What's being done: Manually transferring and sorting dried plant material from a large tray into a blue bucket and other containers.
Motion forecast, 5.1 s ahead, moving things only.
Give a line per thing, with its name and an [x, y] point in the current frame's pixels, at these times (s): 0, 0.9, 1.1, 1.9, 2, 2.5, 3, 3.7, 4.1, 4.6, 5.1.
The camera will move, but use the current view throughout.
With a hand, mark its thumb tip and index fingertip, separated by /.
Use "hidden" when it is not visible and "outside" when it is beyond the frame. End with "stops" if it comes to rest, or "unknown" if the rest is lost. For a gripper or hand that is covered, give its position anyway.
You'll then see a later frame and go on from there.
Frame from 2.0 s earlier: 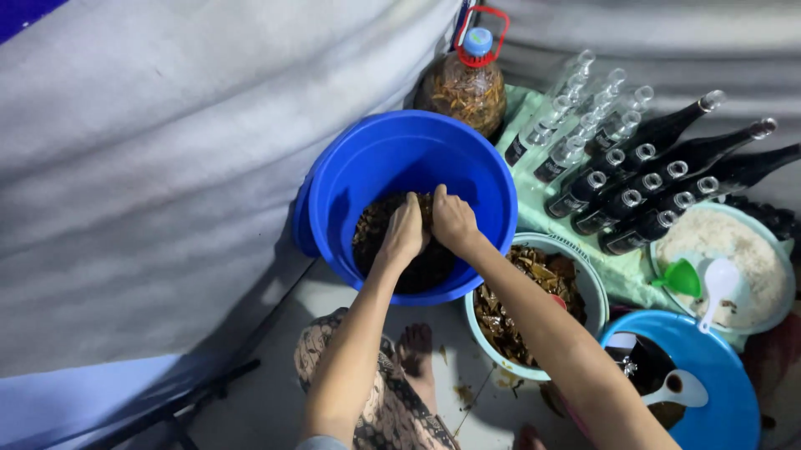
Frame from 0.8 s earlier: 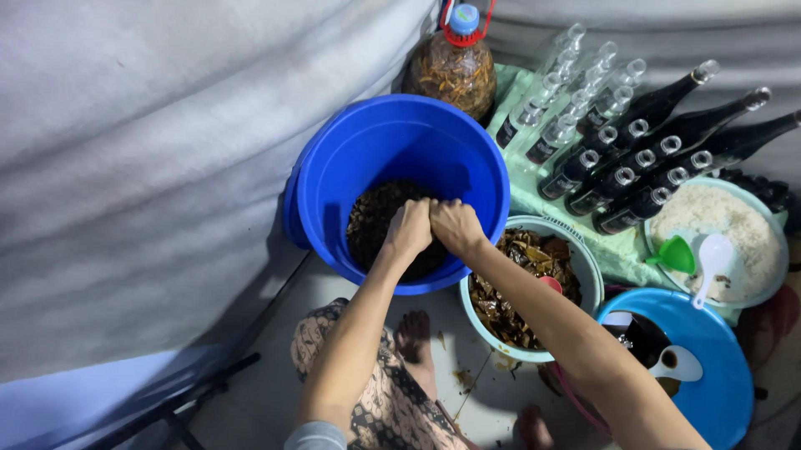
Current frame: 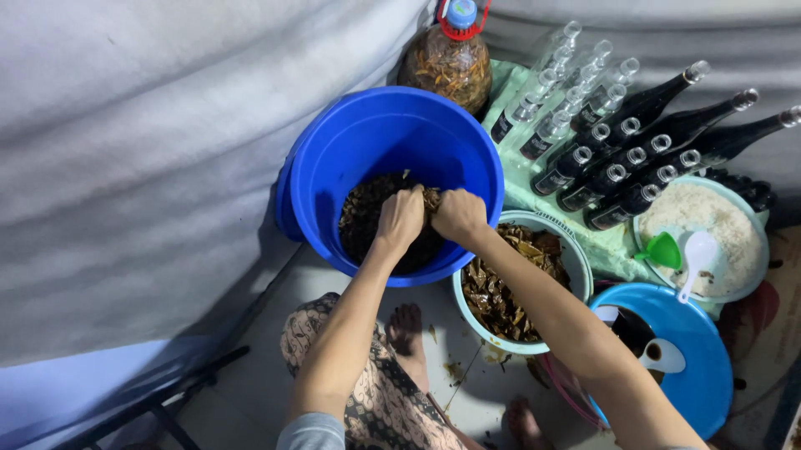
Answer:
handful of dried leaves: [431, 200] [429, 200] [431, 198] [406, 154] [406, 149] [398, 161] hidden hidden hidden hidden hidden
left hand: [409, 202]/[418, 191] [417, 198]/[418, 208] [413, 197]/[420, 199] [399, 160]/[399, 117] [396, 160]/[397, 125] [383, 163]/[377, 103] [416, 174]/[407, 144] [771, 355]/outside outside outside outside
right hand: [444, 212]/[449, 213] [439, 211]/[443, 214] [435, 208]/[434, 207] [431, 165]/[416, 126] [423, 147]/[411, 131] [416, 128]/[405, 92] [478, 212]/[479, 201] outside outside outside outside

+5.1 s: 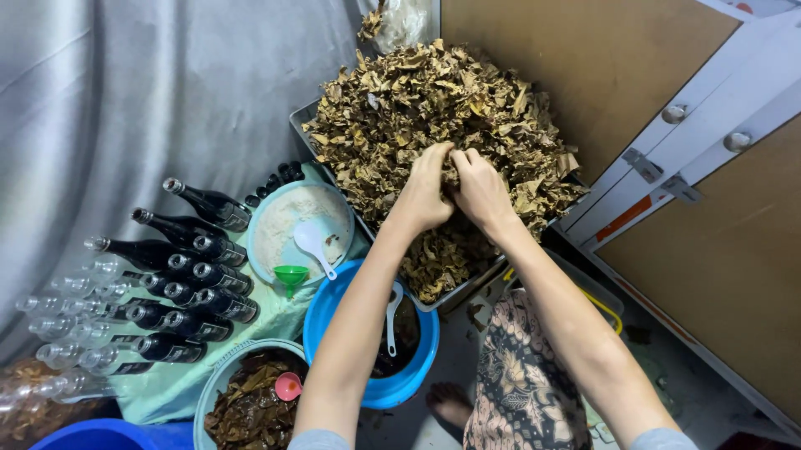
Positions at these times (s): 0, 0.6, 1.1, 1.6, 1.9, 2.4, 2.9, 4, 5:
handful of dried leaves: [449, 171] [449, 181] [456, 171] [456, 170] [458, 164] [456, 177] [450, 171] [433, 187] outside
left hand: [443, 198]/[451, 144] [433, 184]/[439, 170] [442, 168]/[456, 147] [454, 162]/[457, 161] [461, 196]/[454, 127] [450, 203]/[458, 158] [449, 178]/[454, 150] [422, 208]/[430, 153] outside
right hand: [460, 186]/[456, 158] [473, 204]/[462, 160] [470, 193]/[461, 153] [470, 159]/[454, 131] [479, 167]/[463, 120] [471, 188]/[462, 159] [461, 194]/[450, 158] [451, 178]/[440, 162] outside

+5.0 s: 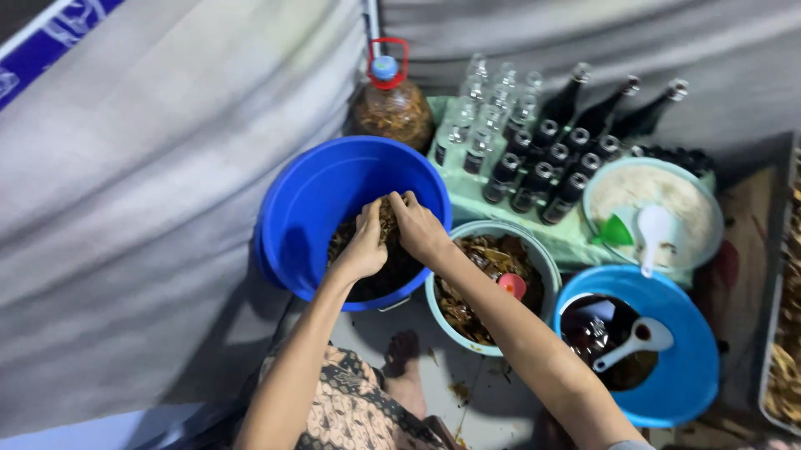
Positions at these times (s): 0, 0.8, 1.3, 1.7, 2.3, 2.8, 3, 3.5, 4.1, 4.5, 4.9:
handful of dried leaves: [387, 220] [350, 213] [357, 215] [348, 213] [365, 220] [364, 208] [363, 206] [365, 199] [367, 216] [379, 220] [382, 216]
left hand: [378, 245]/[379, 197] [350, 232]/[345, 201] [339, 222]/[349, 214] [341, 221]/[347, 207] [349, 219]/[353, 227] [351, 211]/[359, 218] [353, 209]/[358, 212] [356, 221]/[355, 192] [369, 230]/[369, 208] [364, 229]/[370, 228] [366, 216]/[372, 219]
right hand: [410, 222]/[395, 204] [365, 208]/[346, 189] [374, 211]/[366, 203] [371, 212]/[356, 201] [374, 225]/[384, 222] [372, 219]/[375, 222] [374, 214]/[375, 215] [366, 221]/[370, 202] [386, 220]/[357, 182] [396, 219]/[394, 217] [386, 225]/[400, 225]

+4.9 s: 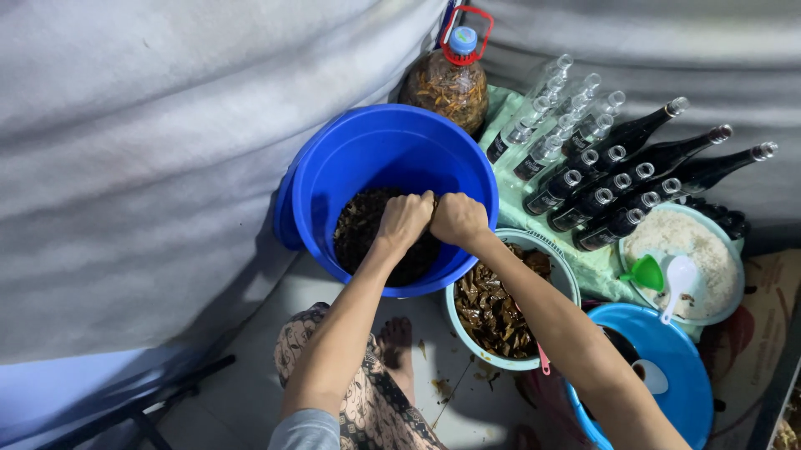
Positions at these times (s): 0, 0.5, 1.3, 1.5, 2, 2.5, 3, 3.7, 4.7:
handful of dried leaves: [434, 205] [437, 193] [435, 199] [433, 194] [422, 194] [430, 191] [408, 183] [393, 149] [392, 193]
left hand: [420, 202]/[423, 206] [427, 219]/[432, 208] [418, 198]/[421, 201] [412, 196]/[418, 198] [412, 216]/[414, 162] [423, 207]/[432, 179] [397, 184]/[403, 186] [378, 169]/[381, 129] [381, 187]/[390, 199]
right hand: [437, 216]/[449, 218] [441, 204]/[429, 180] [432, 209]/[433, 218] [438, 205]/[433, 213] [440, 229]/[429, 180] [441, 195]/[425, 158] [420, 183]/[417, 180] [412, 167]/[403, 124] [405, 181]/[406, 187]

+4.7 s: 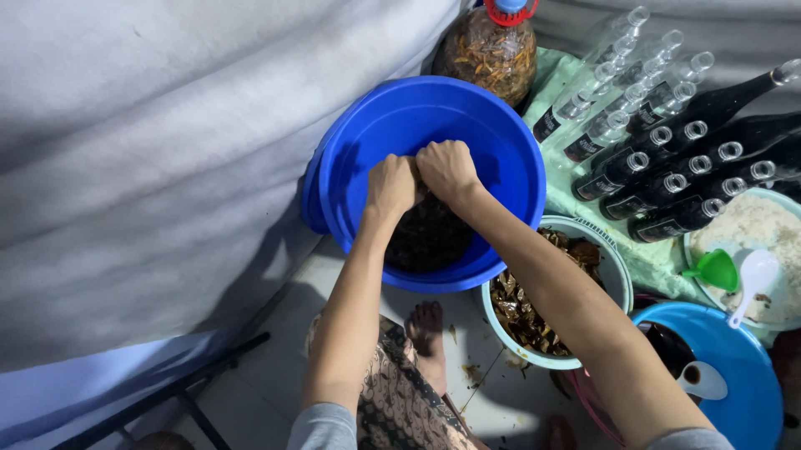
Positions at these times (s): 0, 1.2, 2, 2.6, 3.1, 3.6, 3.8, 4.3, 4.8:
handful of dried leaves: [419, 175] [415, 161] [429, 152] [418, 161] hidden hidden hidden hidden hidden
left hand: [407, 169]/[416, 182] [426, 196]/[411, 143] [422, 161]/[425, 168] [404, 171]/[398, 121] [440, 155]/[421, 101] [712, 332]/[745, 334] outside outside outside
right hand: [434, 162]/[435, 167] [431, 170]/[418, 143] [435, 150]/[443, 159] [428, 166]/[420, 143] [475, 187]/[481, 152] [798, 428]/outside outside outside outside

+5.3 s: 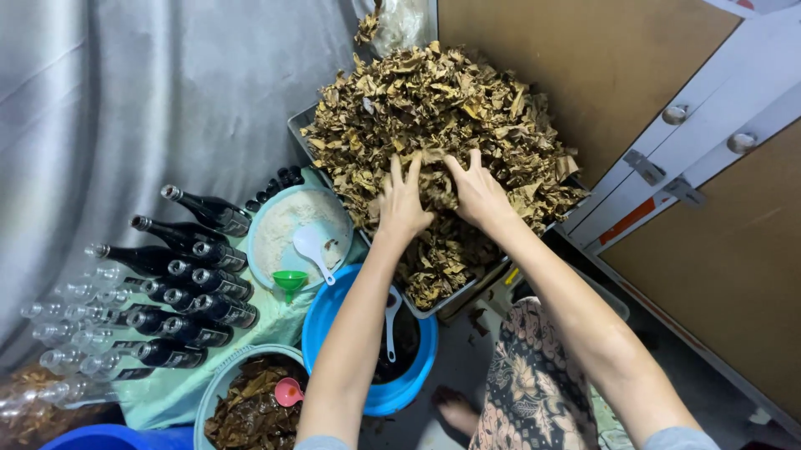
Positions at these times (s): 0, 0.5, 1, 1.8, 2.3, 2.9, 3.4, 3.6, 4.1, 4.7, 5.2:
handful of dried leaves: [436, 185] [454, 178] [458, 183] [455, 176] [454, 171] [440, 185] [444, 190] [433, 193] [254, 371] outside outside
left hand: [428, 214]/[417, 155] [436, 190]/[448, 165] [458, 211]/[455, 153] [441, 185]/[450, 170] [450, 193]/[450, 156] [443, 183]/[435, 176] [443, 204]/[444, 200] [428, 212]/[432, 202] [251, 394]/[246, 373] outside outside
right hand: [451, 188]/[448, 161] [466, 190]/[463, 167] [478, 173]/[467, 151] [471, 167]/[460, 150] [471, 201]/[454, 150] [459, 203]/[435, 150] [455, 188]/[445, 168] [446, 187]/[440, 177] [267, 354]/[255, 354] outside outside

